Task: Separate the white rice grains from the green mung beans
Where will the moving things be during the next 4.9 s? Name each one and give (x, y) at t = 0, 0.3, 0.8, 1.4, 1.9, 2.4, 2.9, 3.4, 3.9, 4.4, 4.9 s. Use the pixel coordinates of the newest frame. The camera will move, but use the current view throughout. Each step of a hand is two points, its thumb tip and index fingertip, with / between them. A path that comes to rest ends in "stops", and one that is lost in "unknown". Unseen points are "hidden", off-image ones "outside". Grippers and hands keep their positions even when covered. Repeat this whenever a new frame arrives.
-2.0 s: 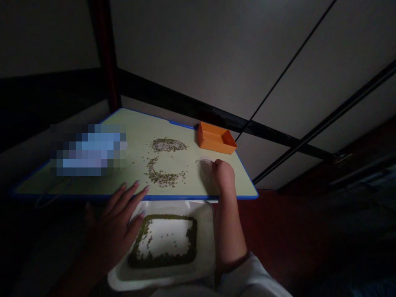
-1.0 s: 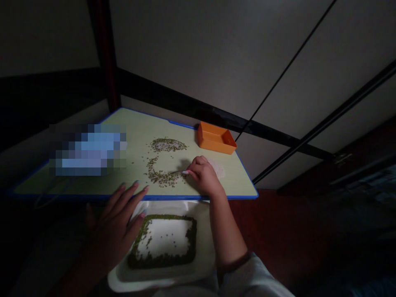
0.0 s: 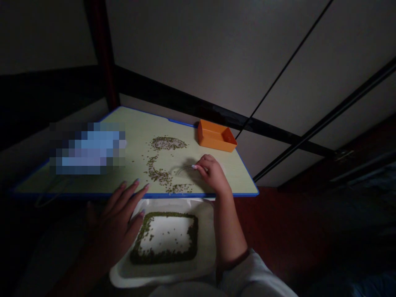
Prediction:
clear plastic protractor: (187, 172) (191, 178) (180, 180) (177, 178) (199, 177) (202, 179) (201, 181) stops
right hand: (193, 166)/(195, 172) (192, 175)/(195, 182) (182, 176)/(186, 184) (180, 175)/(185, 183) (203, 171)/(207, 179) (206, 173)/(208, 179) (205, 175)/(209, 182) (204, 177)/(208, 184) (205, 175)/(210, 183) (200, 176)/(205, 184) (204, 178)/(209, 185)

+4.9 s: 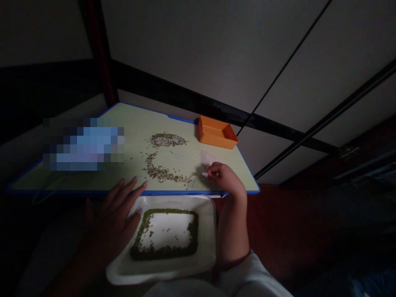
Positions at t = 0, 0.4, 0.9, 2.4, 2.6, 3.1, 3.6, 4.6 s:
clear plastic protractor: (199, 179) (197, 179) (195, 178) (192, 180) (191, 180) (185, 180) (190, 161) (209, 165)
left hand: (137, 204)/(145, 187) (136, 205)/(145, 187) (136, 204)/(145, 187) (133, 206)/(142, 187) (133, 206)/(140, 185) (133, 204)/(139, 186) (129, 207)/(140, 185) (130, 210)/(143, 187)
right hand: (203, 175)/(209, 182) (202, 174)/(208, 182) (201, 173)/(204, 182) (198, 176)/(201, 182) (197, 175)/(201, 182) (191, 175)/(194, 181) (199, 158)/(198, 164) (216, 161)/(210, 170)

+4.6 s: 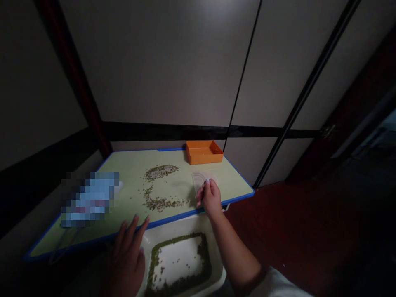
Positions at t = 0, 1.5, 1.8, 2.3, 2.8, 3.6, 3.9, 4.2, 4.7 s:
clear plastic protractor: (200, 182) (202, 178) (204, 180) (198, 190) (197, 193) (195, 198) stops
left hand: (139, 248)/(147, 221) (147, 248)/(146, 223) (150, 249)/(146, 224) stops
right hand: (205, 178)/(203, 187) (205, 180)/(207, 186) (209, 179)/(208, 187) (203, 186)/(200, 183) (202, 186)/(199, 186) (202, 190)/(197, 191) stops

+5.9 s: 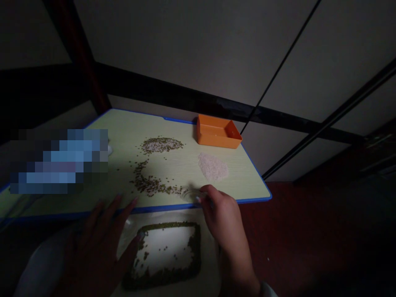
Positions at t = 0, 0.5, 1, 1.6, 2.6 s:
clear plastic protractor: (194, 195) (198, 191) (201, 189) (202, 189) (202, 184)
right hand: (203, 199)/(198, 197) (209, 197)/(204, 191) (209, 195)/(205, 191) (209, 194)/(204, 190) (210, 188)/(205, 184)

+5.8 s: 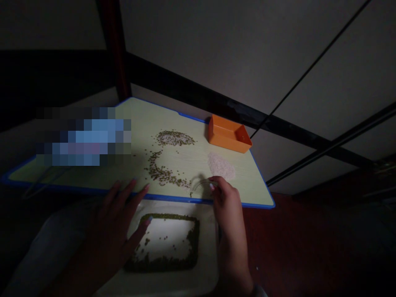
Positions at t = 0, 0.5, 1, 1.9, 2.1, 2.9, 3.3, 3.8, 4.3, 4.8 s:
clear plastic protractor: (201, 186) (197, 190) (196, 189) (194, 190) (194, 189) (198, 187) (203, 182) stops

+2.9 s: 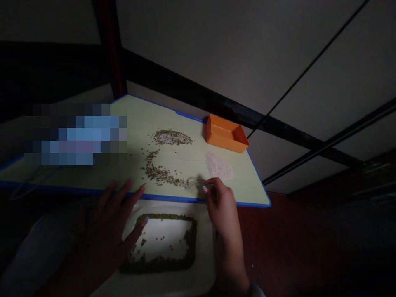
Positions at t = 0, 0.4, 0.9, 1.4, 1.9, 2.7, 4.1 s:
clear plastic protractor: (196, 186) (201, 182) (202, 182) (200, 180) (201, 180) (204, 173) (194, 178)
right hand: (208, 189)/(204, 186) (210, 186)/(207, 184) (210, 185)/(207, 183) (208, 183)/(206, 180) (210, 183)/(208, 182) (212, 177)/(212, 179) (204, 181)/(196, 179)

